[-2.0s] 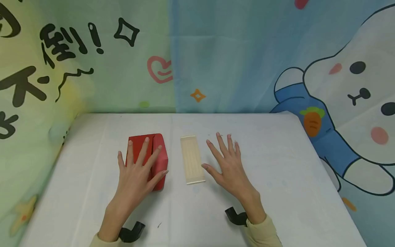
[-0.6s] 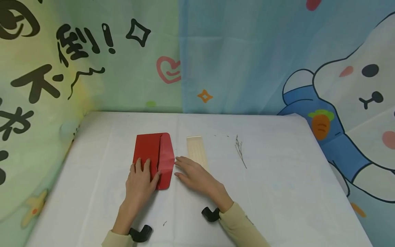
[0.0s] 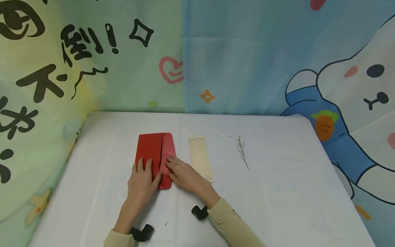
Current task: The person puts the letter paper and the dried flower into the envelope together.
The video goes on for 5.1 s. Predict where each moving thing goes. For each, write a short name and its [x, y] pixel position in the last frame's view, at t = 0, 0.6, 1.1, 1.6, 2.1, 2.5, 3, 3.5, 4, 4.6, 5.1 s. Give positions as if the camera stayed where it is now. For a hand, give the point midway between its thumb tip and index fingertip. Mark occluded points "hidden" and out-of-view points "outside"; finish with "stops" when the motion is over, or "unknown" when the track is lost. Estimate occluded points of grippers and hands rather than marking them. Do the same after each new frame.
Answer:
folded cream letter paper: [201, 159] [201, 159] [201, 159] [201, 159] [201, 159] [199, 160] [200, 160] [201, 160] [201, 160] [189, 159] [174, 158]
left hand: [165, 165] [169, 164] [171, 175] stops
right hand: [176, 166] [176, 166] [176, 167] [177, 165] [206, 155] [209, 161] [210, 156] [212, 155] [212, 151] [202, 151] [188, 151]

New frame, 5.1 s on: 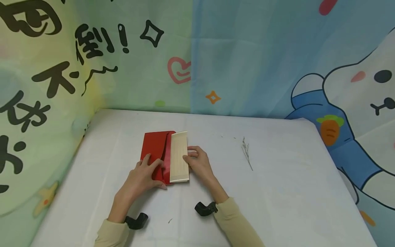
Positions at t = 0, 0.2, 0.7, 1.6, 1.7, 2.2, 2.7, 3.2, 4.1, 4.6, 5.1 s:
folded cream letter paper: [180, 157] [175, 157] [170, 156] [166, 157] [166, 157] [164, 156] hidden hidden hidden hidden hidden
right hand: [193, 151] [190, 151] [184, 153] [178, 155] [177, 155] [174, 156] [174, 157] [181, 156] [221, 143] [249, 143] [253, 148]

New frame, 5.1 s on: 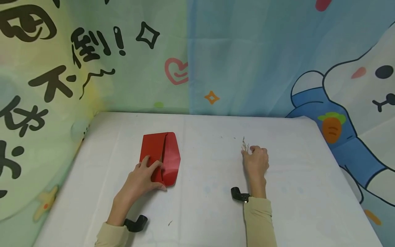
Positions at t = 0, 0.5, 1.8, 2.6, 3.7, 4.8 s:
dried flower sprig: [246, 150] [246, 151] [231, 156] [213, 158] [191, 158] [168, 158]
right hand: [253, 148] [252, 149] [236, 153] [220, 155] [200, 155] [179, 156]

